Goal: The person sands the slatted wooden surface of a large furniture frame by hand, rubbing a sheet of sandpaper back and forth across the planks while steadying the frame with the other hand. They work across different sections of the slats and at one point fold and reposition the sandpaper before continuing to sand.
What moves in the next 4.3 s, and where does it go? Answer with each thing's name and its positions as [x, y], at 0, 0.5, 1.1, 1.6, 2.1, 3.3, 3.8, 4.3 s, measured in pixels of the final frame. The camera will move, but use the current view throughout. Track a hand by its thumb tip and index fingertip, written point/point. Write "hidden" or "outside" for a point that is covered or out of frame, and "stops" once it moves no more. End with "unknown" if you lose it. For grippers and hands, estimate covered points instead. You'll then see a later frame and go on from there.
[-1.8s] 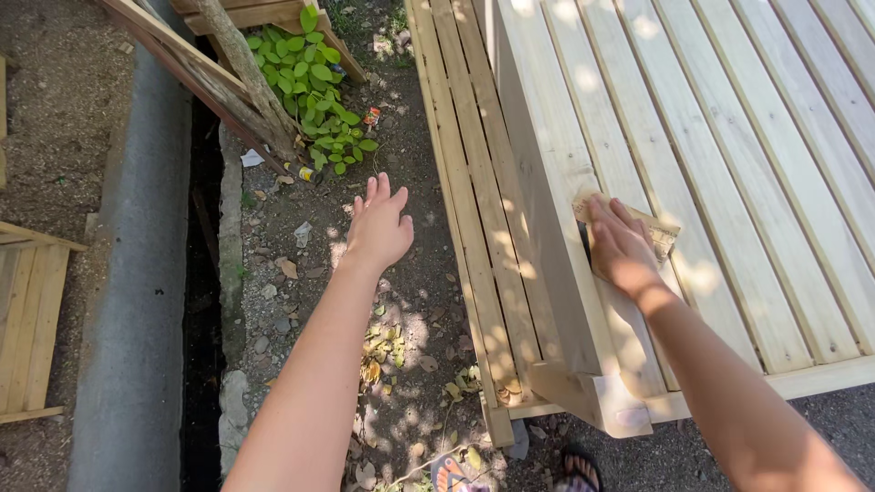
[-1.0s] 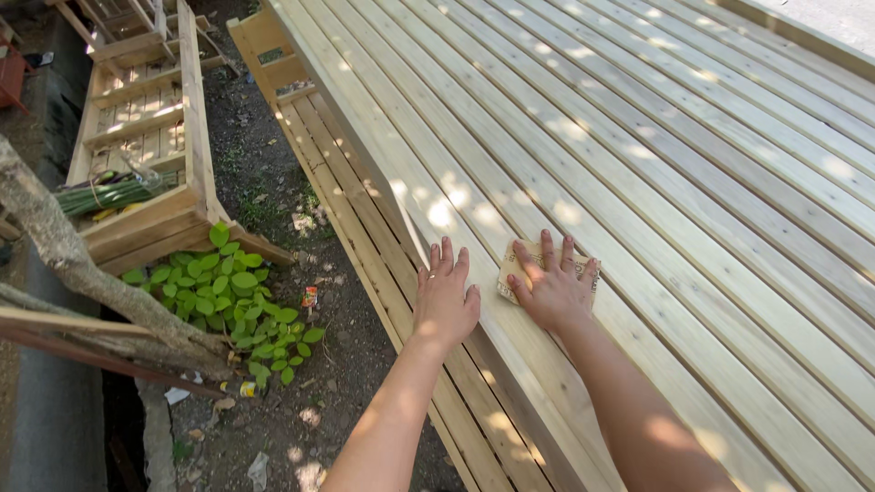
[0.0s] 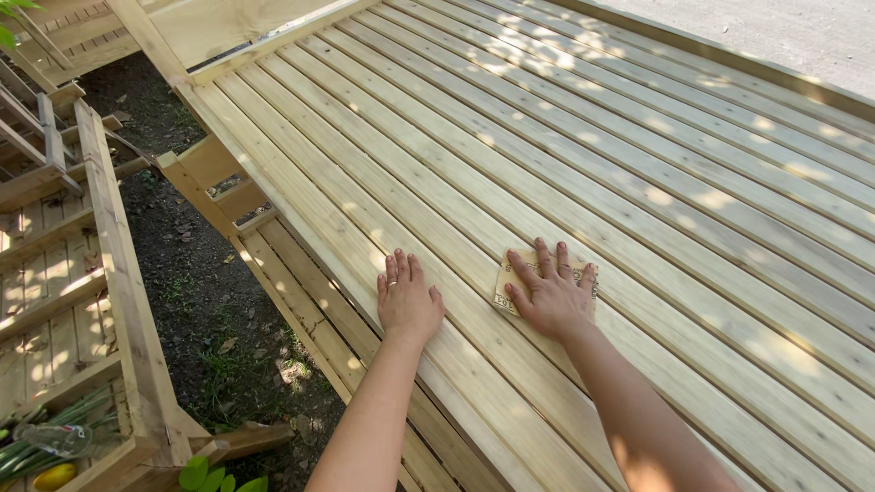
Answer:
tan and black sandpaper sheet: [545, 287] [503, 205] [458, 143] [440, 117] [346, 118] [456, 233] [358, 226] [331, 167]
left hand: [433, 287]/[407, 254] [426, 213]/[406, 186] [384, 161]/[371, 135] [357, 127]/[356, 105] [317, 113]/[319, 99] [327, 143]/[333, 124] [322, 136]/[334, 126] [316, 124]/[336, 123]
right hand: [508, 285]/[511, 251] [469, 200]/[481, 176] [429, 135]/[443, 117] [415, 106]/[435, 94] [321, 116]/[336, 101] [443, 213]/[477, 203] [339, 220]/[368, 200] [308, 156]/[332, 142]

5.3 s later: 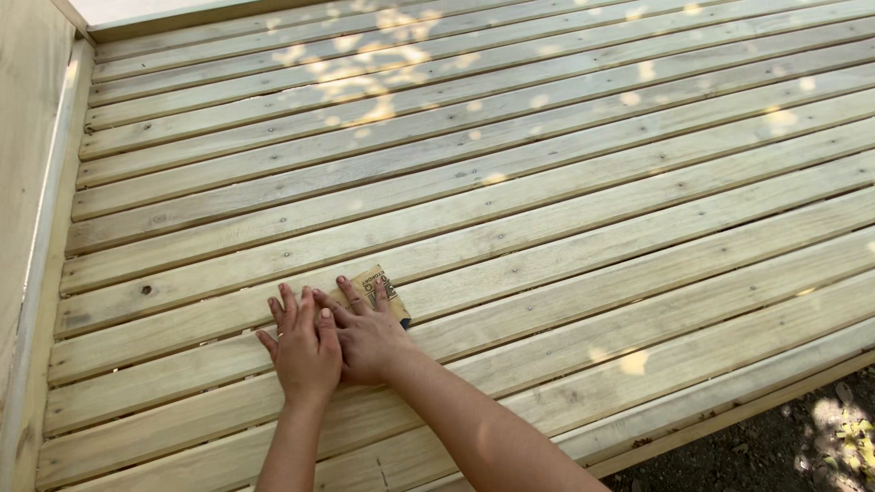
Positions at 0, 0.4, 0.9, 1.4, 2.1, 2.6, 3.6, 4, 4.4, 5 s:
tan and black sandpaper sheet: [364, 303] [610, 214] [740, 167] [716, 165] [677, 162] [511, 227] [521, 184] [446, 218] [434, 191] [320, 204]
left hand: [325, 313]/[308, 289] [485, 237]/[461, 214] [481, 231]/[455, 202] [477, 235]/[449, 209] [481, 227]/[454, 201] [457, 229]/[459, 210] [570, 173]/[553, 146] [505, 194]/[453, 172] [473, 172]/[437, 153] [356, 180]/[323, 164]
right hand: [323, 356]/[310, 307] [575, 222]/[569, 188] [699, 149]/[716, 122] [657, 156]/[665, 129] [664, 175]/[674, 170] [569, 203]/[551, 224] [603, 182]/[604, 163] [603, 181]/[604, 161] [601, 185]/[603, 164] [606, 188]/[612, 158]

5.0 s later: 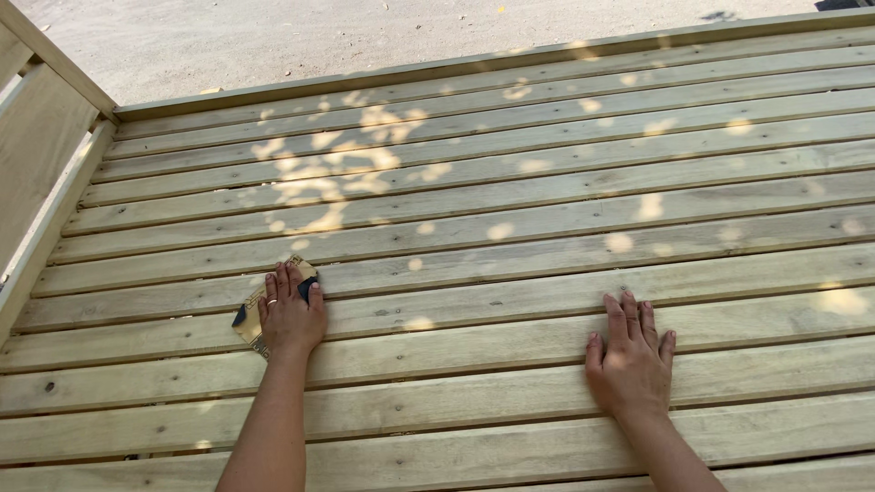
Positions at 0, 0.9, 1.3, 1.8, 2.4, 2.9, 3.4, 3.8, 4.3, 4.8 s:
tan and black sandpaper sheet: [276, 303] [290, 291] [559, 262] [234, 338] [106, 343] [321, 256] [143, 279] [269, 251] [162, 283] [372, 245]
left hand: [318, 281]/[291, 259] [335, 261]/[305, 241] [603, 260]/[590, 222] [277, 318]/[252, 289] [146, 320]/[125, 293] [354, 247]/[343, 212] [187, 253]/[169, 230] [322, 224]/[311, 195] [194, 258]/[170, 245] [406, 252]/[399, 217]
right hand: [596, 336]/[610, 298] [594, 336]/[616, 303] [596, 327]/[619, 291] [615, 307]/[635, 274] [376, 312]/[381, 275] [388, 324]/[391, 284] [382, 325]/[411, 289] [376, 328]/[405, 292] stops

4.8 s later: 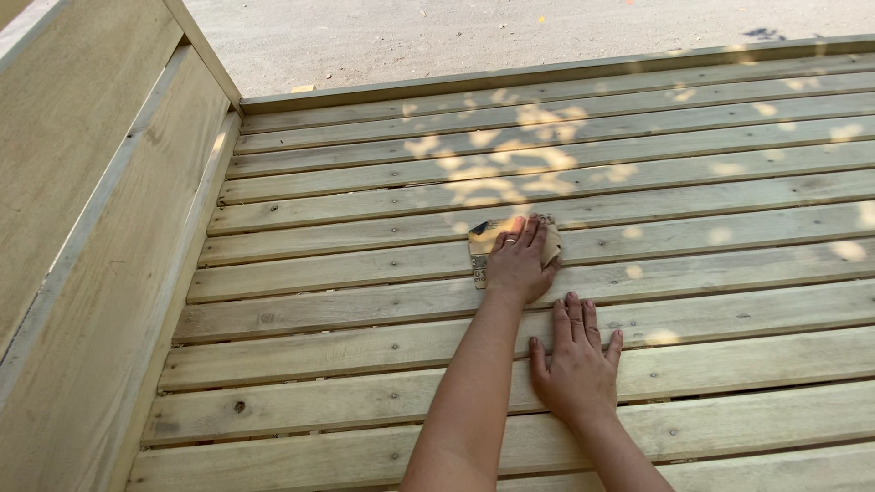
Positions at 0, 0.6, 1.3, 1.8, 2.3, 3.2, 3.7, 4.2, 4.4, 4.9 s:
tan and black sandpaper sheet: [513, 250] [484, 251] [195, 462] [523, 380] outside outside [872, 320] outside outside outside
left hand: [558, 257]/[541, 221] [533, 252]/[527, 222] [247, 415]/[210, 390] [575, 360]/[545, 322] outside outside outside outside outside outside
right hand: [538, 342]/[565, 300] [533, 345]/[560, 302] [558, 326]/[568, 291] outside outside outside outside outside outside outside

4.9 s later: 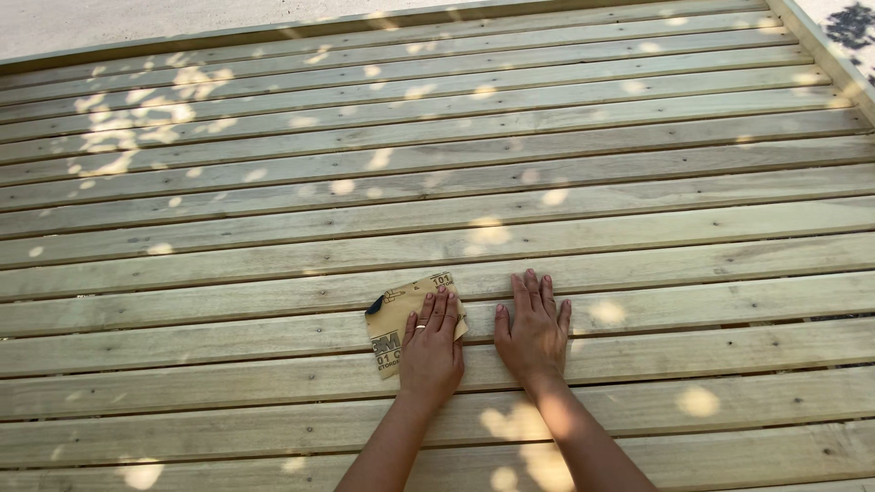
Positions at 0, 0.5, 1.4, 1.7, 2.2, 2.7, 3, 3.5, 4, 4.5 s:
tan and black sandpaper sheet: [414, 323] [504, 306] [472, 290] [455, 209] [585, 221] [565, 199] [530, 250] [517, 239] [483, 312] [459, 311]
left hand: [455, 336]/[448, 293] [498, 276]/[510, 284] [404, 285]/[388, 256] [404, 289]/[389, 257] [405, 294]/[389, 263] [385, 286]/[354, 264] [385, 285]/[353, 263] [386, 288]/[354, 266] [385, 286]/[353, 264] [380, 279]/[356, 260]
right hand: [503, 307]/[521, 275] [547, 286]/[540, 258] [442, 320]/[445, 278] [423, 229]/[430, 196] [540, 225]/[550, 196] [531, 210]/[538, 190] [500, 275]/[497, 245] [482, 262]/[490, 227] [447, 342]/[438, 297] [428, 344]/[422, 302]

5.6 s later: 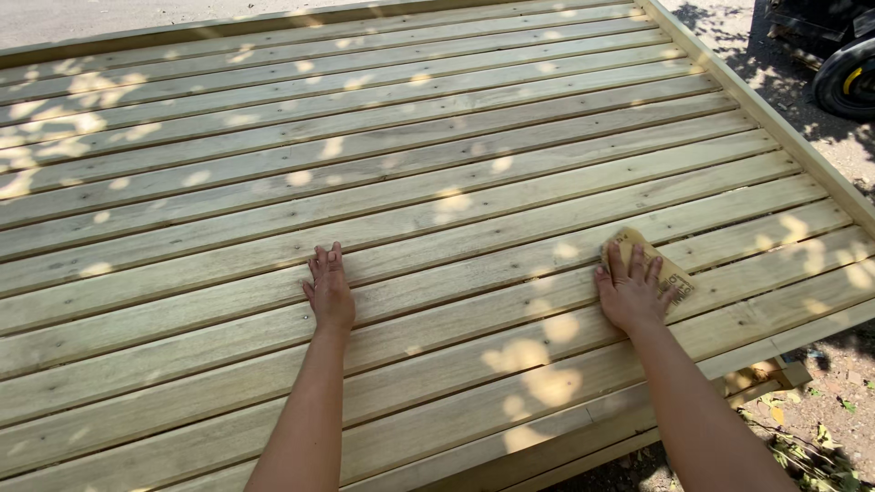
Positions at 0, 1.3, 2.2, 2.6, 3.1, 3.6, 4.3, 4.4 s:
tan and black sandpaper sheet: [647, 272] [583, 231] [134, 407] outside outside outside outside outside
left hand: [339, 254]/[335, 240] [317, 326]/[258, 325] outside outside outside outside outside outside
right hand: [596, 267]/[615, 239] [546, 262]/[540, 223] [102, 462]/[66, 429] outside outside outside outside outside

